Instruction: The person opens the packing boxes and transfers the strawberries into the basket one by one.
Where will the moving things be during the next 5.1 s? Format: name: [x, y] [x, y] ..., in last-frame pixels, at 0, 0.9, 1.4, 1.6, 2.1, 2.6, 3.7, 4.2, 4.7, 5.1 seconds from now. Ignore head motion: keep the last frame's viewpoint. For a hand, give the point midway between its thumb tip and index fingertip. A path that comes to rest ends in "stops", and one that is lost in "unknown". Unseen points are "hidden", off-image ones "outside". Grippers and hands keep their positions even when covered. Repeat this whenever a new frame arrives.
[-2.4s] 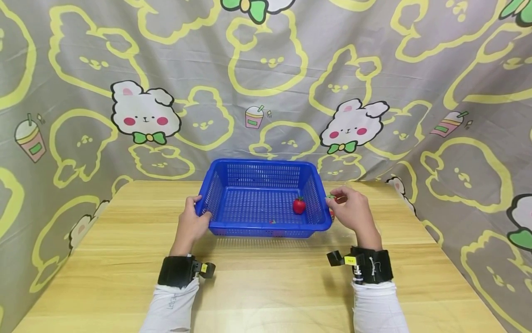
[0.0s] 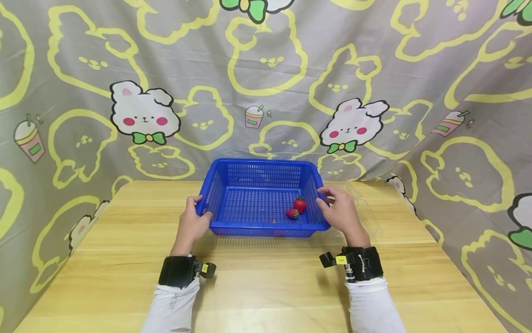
right hand: [319, 196] [337, 199] [333, 206] [330, 210] [328, 218] [332, 222] [333, 217] [333, 214] stops

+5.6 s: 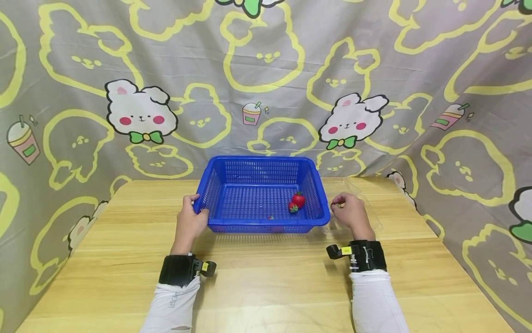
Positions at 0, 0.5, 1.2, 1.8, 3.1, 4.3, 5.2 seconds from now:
red strawberry with green leaves: [338, 205] [340, 203] [341, 197] [339, 193] [322, 188] hidden hidden
right hand: [335, 206] [336, 202] [337, 195] [336, 191] [324, 189] [331, 187] [328, 207]

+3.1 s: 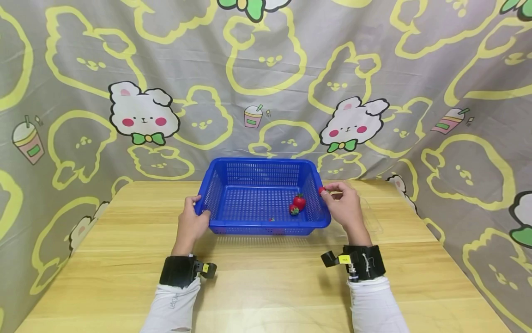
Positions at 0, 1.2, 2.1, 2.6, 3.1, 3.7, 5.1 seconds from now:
right hand: [325, 191] [332, 189] [328, 209] [322, 222] [325, 223] [324, 220] [327, 215]

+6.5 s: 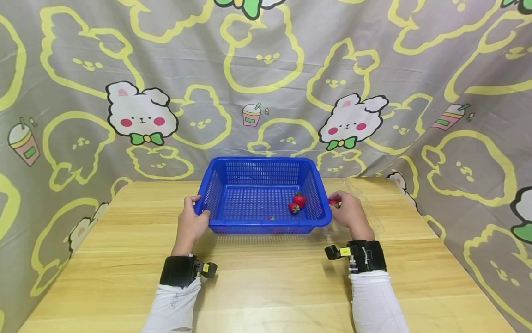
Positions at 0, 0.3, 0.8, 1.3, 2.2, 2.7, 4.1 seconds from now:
red strawberry with green leaves: [334, 202] [335, 200] [335, 197] [338, 194] [332, 191] [327, 191] hidden
right hand: [332, 204] [332, 202] [332, 199] [336, 194] [329, 191] [323, 190] [315, 191]

